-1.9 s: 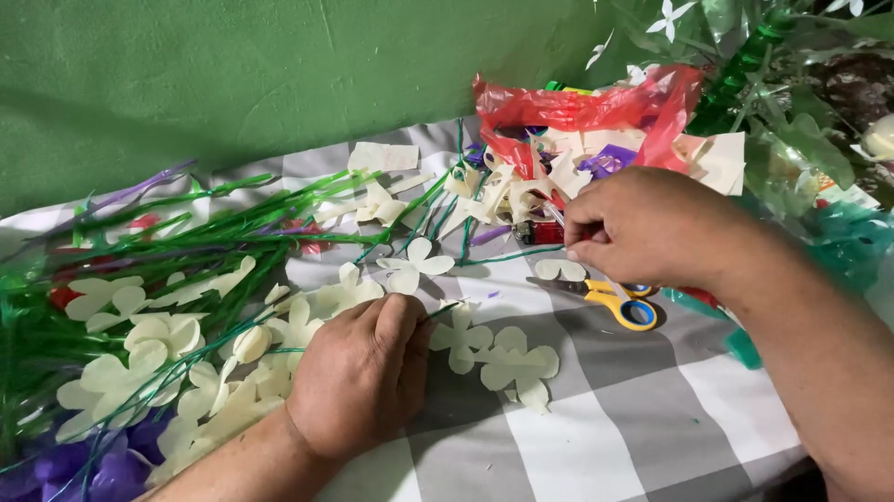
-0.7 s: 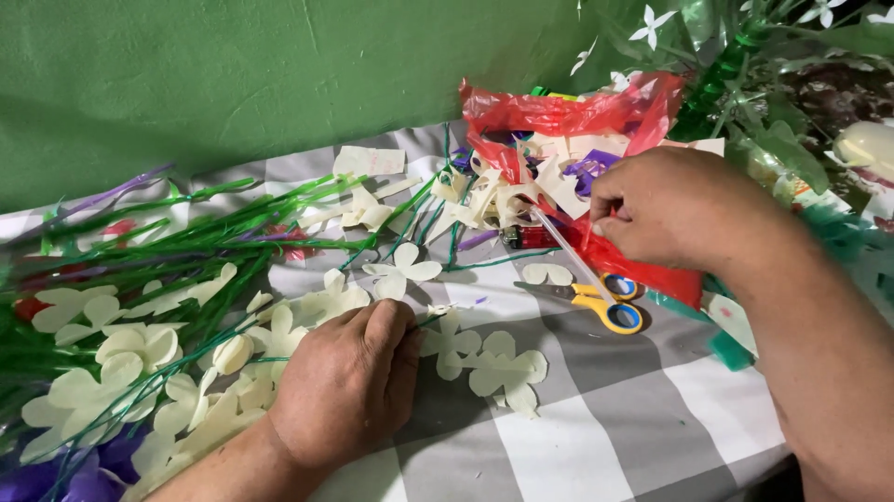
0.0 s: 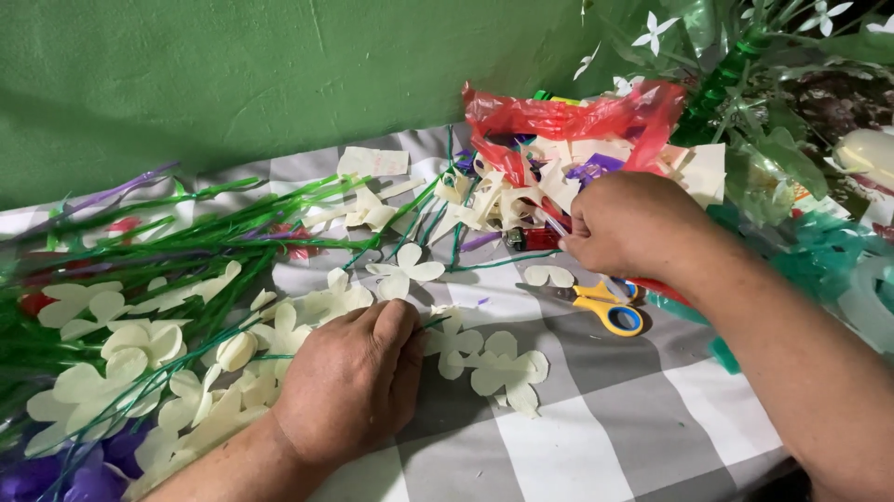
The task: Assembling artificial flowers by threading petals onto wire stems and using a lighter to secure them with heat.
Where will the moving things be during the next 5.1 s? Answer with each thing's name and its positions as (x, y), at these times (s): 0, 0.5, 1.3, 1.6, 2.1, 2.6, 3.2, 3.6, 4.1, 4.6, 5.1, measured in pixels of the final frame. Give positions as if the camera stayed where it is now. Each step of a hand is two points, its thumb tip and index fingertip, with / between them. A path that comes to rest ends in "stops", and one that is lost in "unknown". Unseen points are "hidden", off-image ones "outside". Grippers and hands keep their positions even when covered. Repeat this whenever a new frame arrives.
red lighter: (534, 238) (534, 238) (534, 238) (534, 238) (534, 238) (528, 236) (509, 189) (459, 310) (456, 326) (451, 328) (459, 321)
green wire stem: (430, 323) (432, 325) (432, 326) (432, 326) (433, 326) (428, 319) (419, 306) (422, 305) (428, 306) (426, 313) (429, 313)
translucent glue stick: (570, 240) (588, 244) (586, 226) (594, 220) (593, 234) (585, 233) (572, 233) (561, 233) stops
left hand: (414, 341)/(400, 342) (412, 344)/(401, 342) (419, 343)/(403, 341) (416, 344)/(403, 341) (416, 341)/(403, 341) (414, 341)/(403, 333) (394, 326)/(396, 315) (400, 318)/(401, 312) (395, 325)/(402, 318) (401, 322)/(404, 318) (403, 326)/(406, 319)
right hand: (577, 243)/(609, 255) (582, 236)/(611, 244) (575, 217)/(600, 228) (582, 203)/(610, 220) (574, 220)/(594, 222) (546, 244)/(515, 221) (545, 199)/(533, 175) (491, 269)/(474, 307) (466, 291)/(508, 318) (466, 286)/(495, 320) (469, 282)/(493, 315)

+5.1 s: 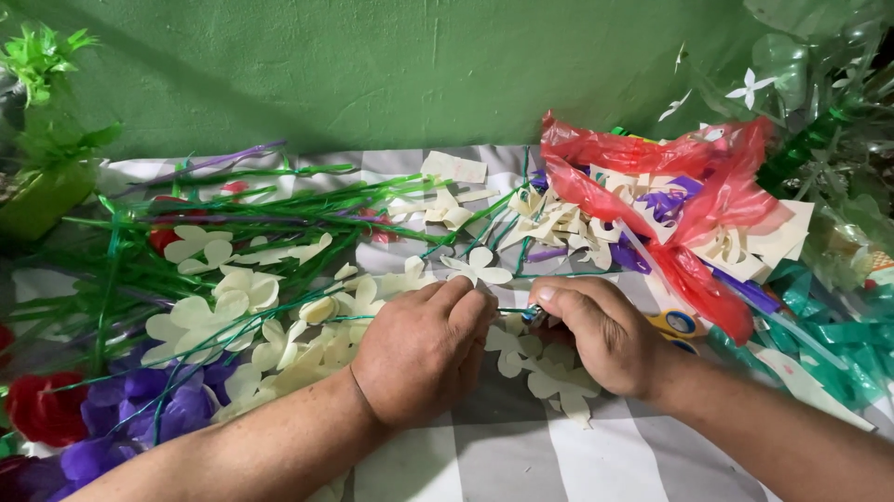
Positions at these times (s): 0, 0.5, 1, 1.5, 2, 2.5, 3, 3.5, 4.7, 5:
red lighter: (546, 319) (554, 316) (556, 316) (631, 226) (610, 262) (639, 280) stops
green wire stem: (508, 311) (510, 310) (509, 309) (504, 306) (505, 309) (506, 310) (544, 296) (550, 328) (558, 322) (709, 281)
left hand: (482, 318)/(485, 313) (481, 317)/(483, 313) (477, 319)/(483, 312) (479, 315)/(484, 303) (478, 317)/(481, 309) (483, 319)/(485, 305) (517, 308)/(519, 318) (540, 340)/(537, 347) (547, 334)/(544, 334) (522, 291)/(506, 291)
right hand: (548, 289)/(564, 324) (556, 284)/(575, 320) (556, 286)/(578, 325) (610, 236)/(615, 224) (591, 280)/(599, 268) (564, 366)/(588, 369) (549, 323)/(547, 335) (549, 328)/(544, 330) (556, 330)/(563, 328) (725, 296)/(722, 287)

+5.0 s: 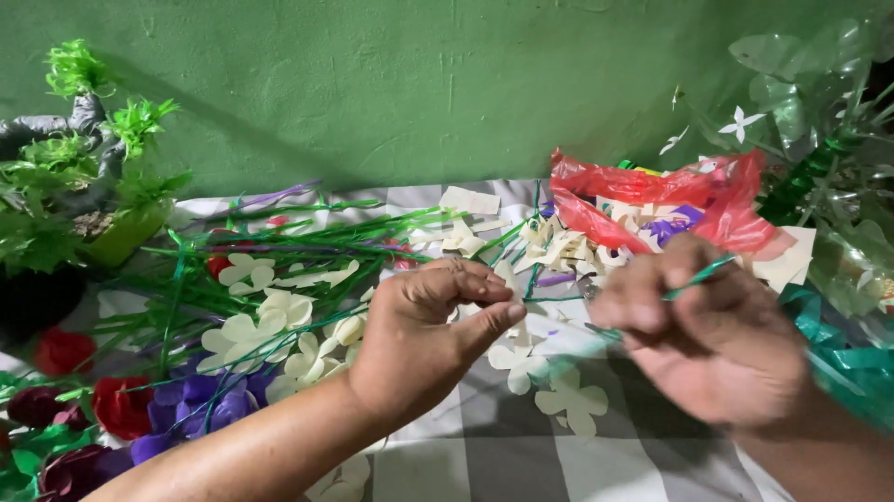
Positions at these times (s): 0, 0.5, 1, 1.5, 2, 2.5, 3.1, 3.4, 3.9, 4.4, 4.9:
green wire stem: (668, 297) (555, 348) (545, 346) (542, 345) (543, 346) (549, 339) (532, 350) (540, 347) (530, 350) (541, 361) (541, 353)
small cream petal piece: hidden (518, 396) (516, 402) (518, 396) (521, 373) (519, 375) (520, 373) (518, 376) (520, 366) (537, 348) (540, 370)
left hand: (518, 309)/(504, 309) (530, 362)/(503, 323) (527, 373)/(510, 340) (525, 367)/(522, 357) (519, 361)/(519, 358) (523, 338)/(517, 363) (520, 361)/(522, 360) (525, 343)/(512, 371) (514, 356)/(515, 364) (527, 376)/(530, 379) (527, 377)/(538, 376)
right hand: (683, 310)/(677, 302) (569, 348)/(544, 314) (562, 351)/(539, 338) (557, 351)/(537, 340) (549, 351)/(534, 337) (568, 344)/(538, 346) (569, 348)/(544, 347) (559, 351)/(541, 355) (548, 352)/(540, 355) (545, 354)/(576, 394) (545, 366)/(557, 392)

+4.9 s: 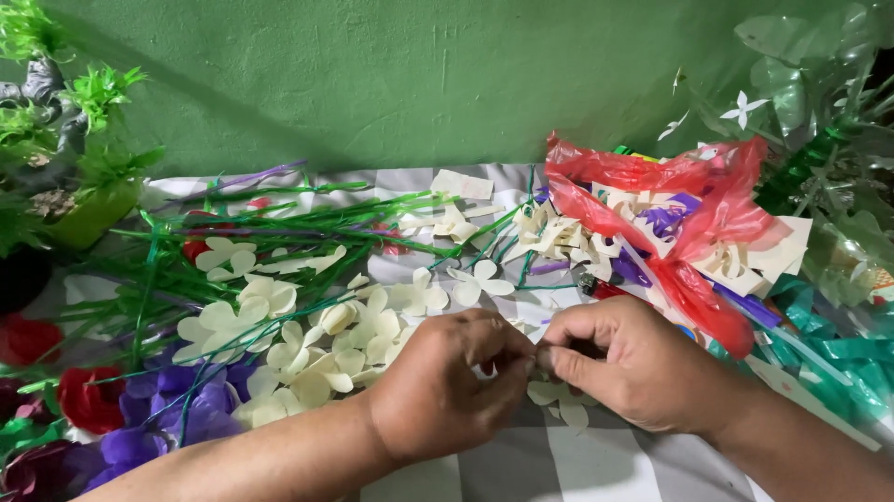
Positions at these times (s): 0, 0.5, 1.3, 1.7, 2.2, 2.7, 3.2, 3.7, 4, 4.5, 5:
green wire stem: (539, 342) (538, 335) (535, 337) (579, 351) (535, 328) (532, 334) (536, 328) (537, 323) (537, 333) (544, 346) (536, 351)
small cream petal piece: (538, 360) (529, 348) (529, 347) (524, 342) (508, 317) (505, 319) (510, 320) (510, 322) (515, 325) (525, 341) (530, 348)
left hand: (525, 367)/(536, 366) (525, 358)/(530, 326) (523, 366)/(521, 342) (524, 351)/(514, 336) (502, 317)/(489, 320) (506, 322)/(483, 309) (508, 323)/(480, 308) (510, 326)/(485, 308) (515, 330)/(497, 318) (518, 345)/(502, 331) (534, 358)/(504, 339)
right hand: (542, 356)/(554, 382) (543, 338)/(546, 345) (536, 343)/(547, 349) (535, 348)/(542, 349) (563, 334)/(560, 357) (551, 341)/(556, 358) (557, 337)/(561, 354) (562, 330)/(566, 344) (560, 345)/(563, 349) (556, 356)/(534, 312) (540, 345)/(547, 359)

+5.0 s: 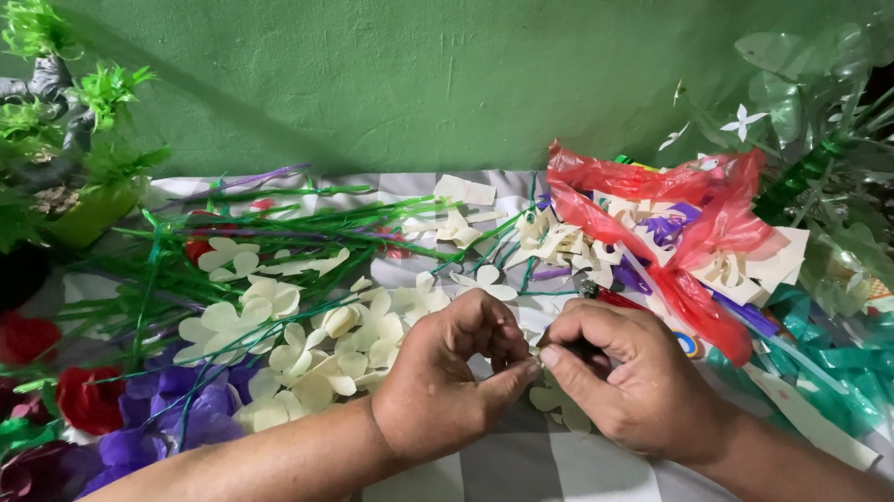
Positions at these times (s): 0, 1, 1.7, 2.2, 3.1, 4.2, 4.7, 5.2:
green wire stem: (541, 357) (544, 333) (544, 349) (540, 340) (545, 338) (547, 345) stops
small cream petal piece: (535, 354) (536, 347) (518, 367) (514, 338) stops
left hand: (538, 364)/(509, 345) (531, 361)/(510, 349) (520, 340)/(501, 340) (512, 331)/(495, 331) (522, 345)/(522, 340) (524, 352)/(507, 333) (530, 356)/(512, 338) (520, 343)/(509, 343)
right hand: (544, 352)/(551, 365) (560, 346)/(554, 333) (543, 360)/(529, 331) (562, 350)/(556, 369) (564, 341)/(570, 352) (568, 333)/(584, 361) (574, 347)/(575, 359) (564, 351)/(561, 361)

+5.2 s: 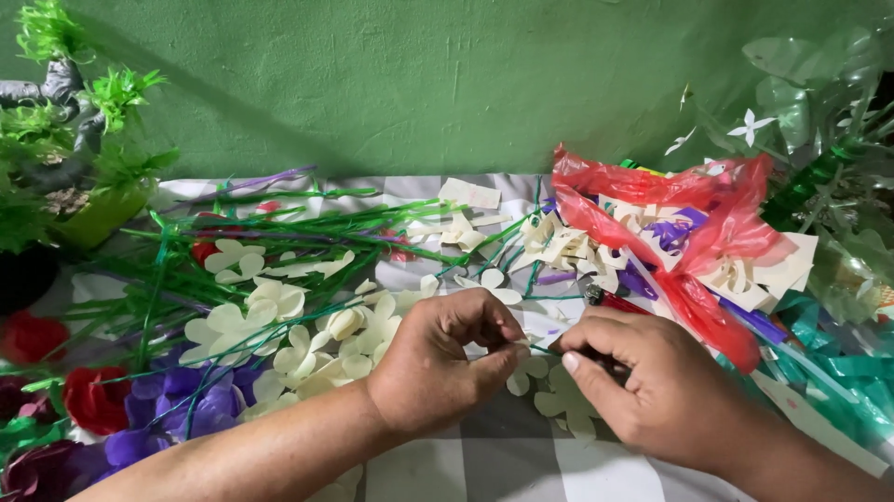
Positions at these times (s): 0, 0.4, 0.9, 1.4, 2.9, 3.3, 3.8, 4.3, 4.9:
small cream petal piece: (524, 344) (524, 346) (520, 368) (530, 362) (523, 342) (523, 334) (528, 339) (529, 340) (544, 364)
left hand: (525, 348)/(514, 348) (531, 357)/(513, 342) (530, 355)/(522, 352) (530, 366)/(531, 363) (521, 336)/(505, 335) (530, 343)/(502, 313) (531, 347)/(498, 328) (529, 348)/(488, 330) (545, 366)/(499, 363)
right hand: (570, 358)/(566, 367) (573, 353)/(579, 358) (570, 358)/(574, 363) (554, 366)/(572, 380) (566, 353)/(567, 357) (567, 356)/(577, 360) (566, 360)/(573, 369) (563, 368)/(585, 395) (561, 364)/(569, 381)

